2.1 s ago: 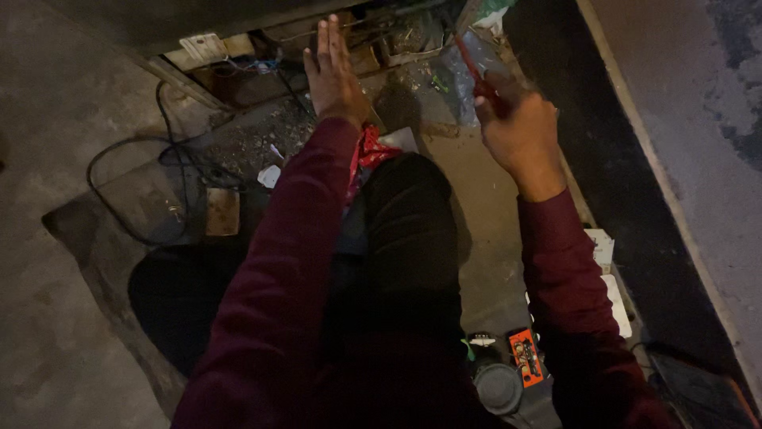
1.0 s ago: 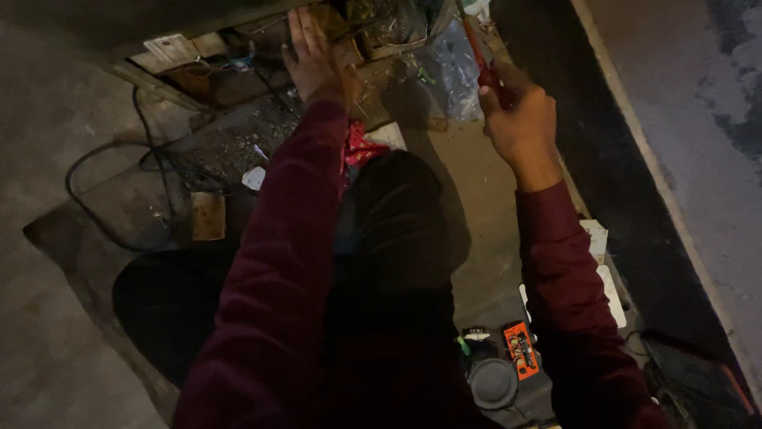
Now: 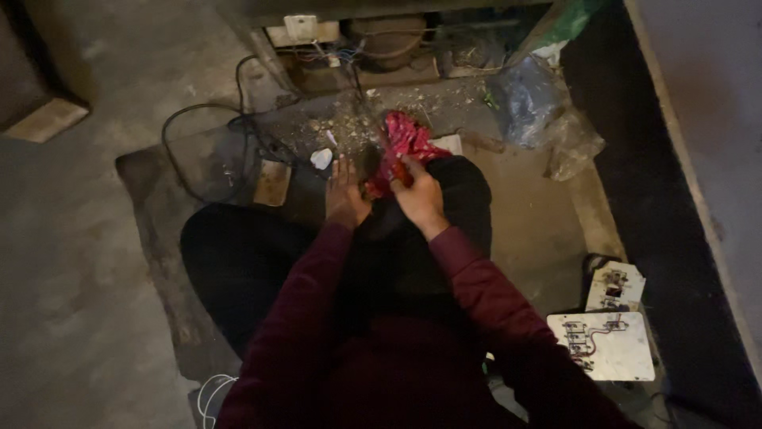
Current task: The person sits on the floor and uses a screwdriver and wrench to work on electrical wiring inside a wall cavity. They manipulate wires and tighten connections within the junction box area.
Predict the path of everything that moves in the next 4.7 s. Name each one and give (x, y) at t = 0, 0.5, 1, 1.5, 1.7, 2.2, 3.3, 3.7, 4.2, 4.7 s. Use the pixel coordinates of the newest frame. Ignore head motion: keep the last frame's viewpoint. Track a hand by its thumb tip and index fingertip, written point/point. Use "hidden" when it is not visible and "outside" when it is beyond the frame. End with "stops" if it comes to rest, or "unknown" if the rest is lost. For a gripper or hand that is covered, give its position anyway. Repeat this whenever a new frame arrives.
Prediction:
red-handled screwdriver: (394, 164) (409, 131) (409, 134) (411, 105) (413, 85) (362, 51) (368, 56) (384, 61) (484, 64) (461, 85)
black-sleeved pipe: (470, 26) (470, 26) (470, 26) (470, 26) (470, 26) (470, 26) (470, 26) (470, 26) (470, 26) (426, 62)
left hand: (368, 188)/(349, 157) (381, 148)/(370, 107) (390, 87)/(394, 38) (368, 99)/(371, 48) (350, 90)/(337, 51) (364, 114)/(343, 61) (378, 105)/(359, 57) (363, 106)/(365, 61) (386, 90)/(383, 40) (397, 112)/(397, 57)
right hand: (394, 179)/(405, 157) (403, 159)/(423, 136) (403, 156)/(420, 134) (407, 126)/(419, 97) (419, 109)/(424, 88) (372, 58)/(381, 39) (370, 70)/(375, 44) (392, 75)/(403, 59) (488, 79)/(494, 56) (462, 104)/(483, 100)

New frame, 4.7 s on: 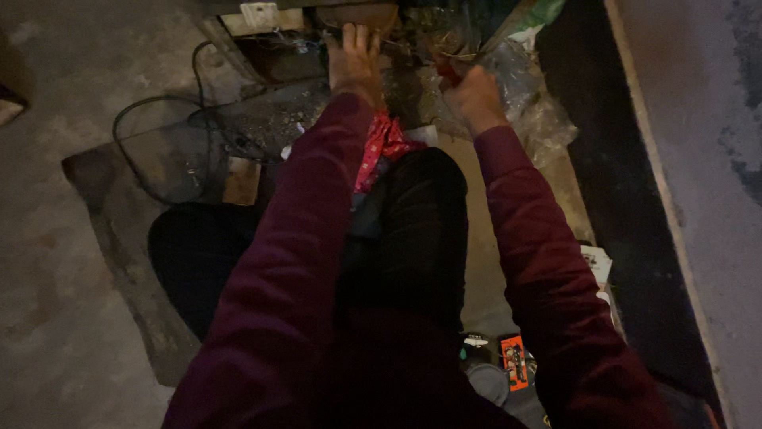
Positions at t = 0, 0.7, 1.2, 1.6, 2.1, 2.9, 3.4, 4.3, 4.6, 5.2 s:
red-handled screwdriver: (444, 68) (452, 62) (437, 71) (427, 78) (434, 87) (462, 129) (458, 133) (473, 127) stops
black-sleeved pipe: (411, 45) (405, 34) (409, 47) (398, 56) (405, 47) (425, 60) (441, 66) (442, 132) (433, 130) (423, 117)
left hand: (376, 97)/(374, 36) (385, 93)/(372, 24) (361, 93)/(375, 31) (371, 99)/(371, 42) (342, 106)/(373, 40) (374, 85)/(372, 38) (401, 112)/(403, 59) (428, 155)/(433, 142) (417, 161)/(430, 135) (391, 140)/(404, 98)
right hand: (445, 90)/(466, 85) (455, 73)/(473, 81) (434, 60)/(443, 58) (429, 85)/(436, 88) (433, 104)/(447, 94) (468, 137)/(459, 150) (458, 150)/(461, 149) (471, 147)/(471, 141) (468, 148)/(465, 142) (482, 156)/(497, 142)

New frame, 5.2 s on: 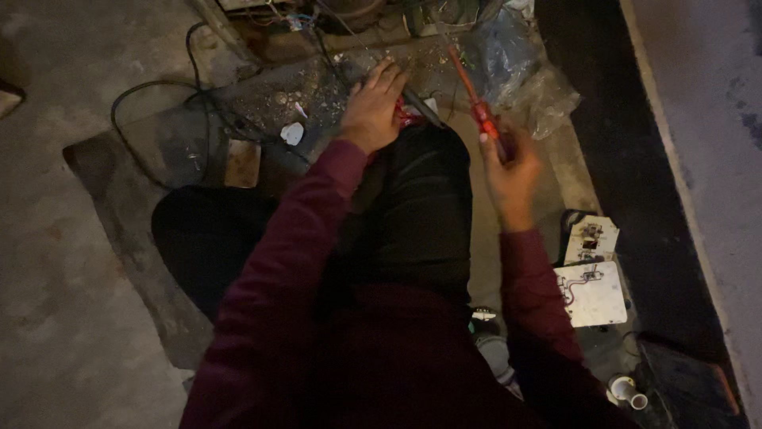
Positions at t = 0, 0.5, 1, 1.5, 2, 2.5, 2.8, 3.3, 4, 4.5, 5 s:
red-handled screwdriver: (477, 105) (514, 118) (477, 97) (456, 100) (484, 89) (529, 83) (474, 151) (466, 179) (462, 189) (434, 185) (488, 158)
left hand: (391, 119)/(403, 73) (387, 93)/(391, 57) (374, 108)/(388, 60) (379, 106)/(388, 58) (374, 112)/(390, 59) (377, 109)/(391, 58) (376, 106)/(392, 52) (381, 104)/(398, 56) (379, 111)/(393, 57) (389, 113)/(397, 55) (409, 96)/(412, 69)
right hand: (486, 137)/(502, 121) (535, 134)/(578, 119) (497, 108)/(541, 92) (480, 108)/(521, 92) (515, 88)/(551, 75) (570, 102)/(599, 103) (498, 175)/(485, 161) (453, 207)/(446, 195) (463, 205)/(440, 198) (454, 199)/(425, 206) (491, 184)/(469, 174)

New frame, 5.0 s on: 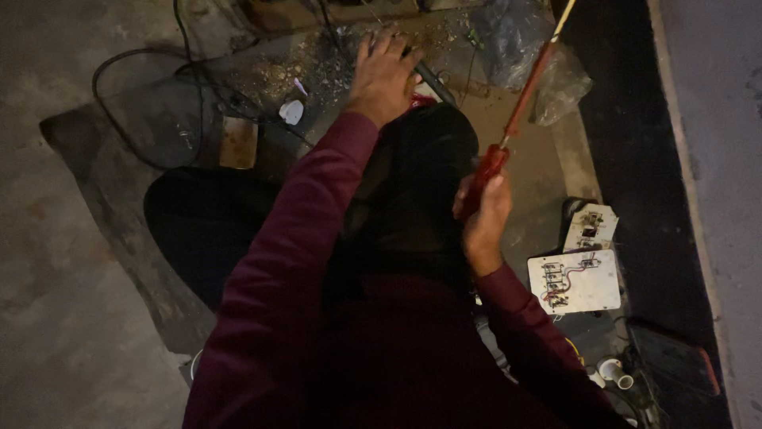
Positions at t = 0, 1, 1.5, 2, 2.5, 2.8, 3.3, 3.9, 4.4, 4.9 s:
red-handled screwdriver: (500, 148) (467, 175) (523, 140) (514, 130) (538, 49) (551, 9) outside outside outside outside
black-sleeved pipe: (432, 80) (432, 84) (434, 77) (436, 67) (453, 37) (462, 8) outside outside outside outside
left hand: (415, 78)/(419, 49) (416, 82)/(417, 49) (416, 76)/(422, 38) (419, 64)/(416, 28) (436, 26)/outside (445, 2)/outside outside outside outside outside
right hand: (502, 176)/(477, 164) (468, 198)/(468, 187) (520, 166)/(507, 165) (512, 146)/(499, 155) (487, 53)/(506, 49) (493, 10)/(518, 4) outside outside outside outside

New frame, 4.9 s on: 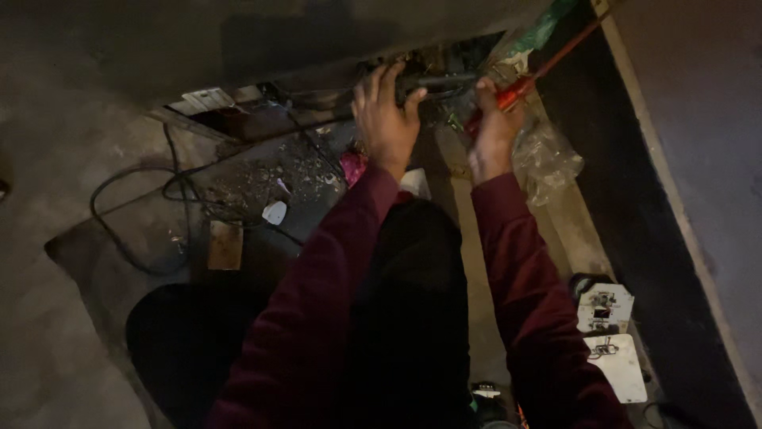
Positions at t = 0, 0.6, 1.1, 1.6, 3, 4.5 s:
red-handled screwdriver: (526, 83) (433, 215) (318, 267) (294, 278) (296, 265) (402, 172)
black-sleeved pipe: (443, 82) (412, 111) stops
silver open-ended wrench: hidden hidden hidden hidden (342, 208) (471, 110)
left hand: (423, 89)/(398, 66) (388, 201)/(360, 171) (300, 239)/(296, 227) (284, 257)/(287, 246) (286, 254)/(295, 244) (402, 191)/(399, 165)
right hand: (481, 87)/(486, 86) (405, 219)/(406, 217) (311, 291)/(315, 289) (310, 272)/(318, 261) (351, 197)/(343, 196) (459, 130)/(468, 131)

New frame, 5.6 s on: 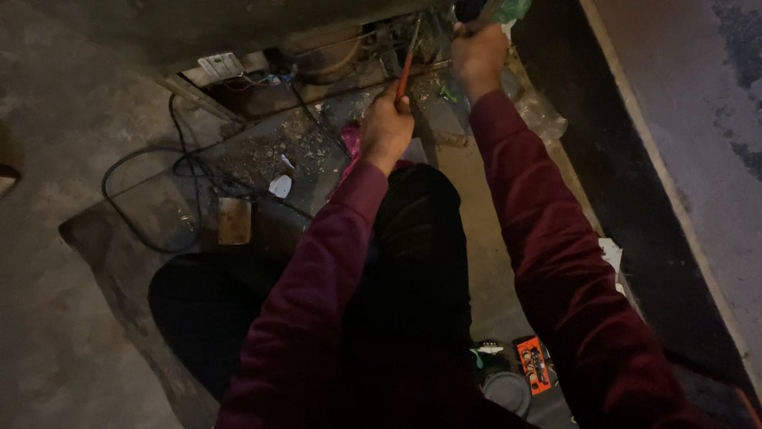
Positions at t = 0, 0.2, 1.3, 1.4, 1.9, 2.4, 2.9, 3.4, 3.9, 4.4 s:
red-handled screwdriver: (401, 88) (400, 86) (389, 95) (387, 96) (390, 95) (390, 94) (389, 95) stops
silver open-ended wrench: (460, 30) (460, 30) (459, 28) (457, 29) (456, 28) (475, 57) (480, 74) (466, 72) (447, 57) (445, 57)
left hand: (405, 99)/(399, 82) (405, 93)/(401, 73) (393, 111)/(388, 92) (394, 107)/(384, 86) (393, 108)/(389, 92) (395, 110)/(390, 100) (392, 112)/(387, 91) (394, 113)/(389, 90) (395, 113)/(393, 98) (392, 120)/(384, 101)
right hand: (458, 27)/(460, 33) (460, 27)/(460, 34) (460, 25)/(457, 32) (460, 24)/(457, 34) (459, 24)/(458, 30) (475, 56)/(477, 63) (485, 64)/(478, 73) (474, 72)/(470, 76) (458, 52)/(455, 55) (468, 38)/(460, 38)

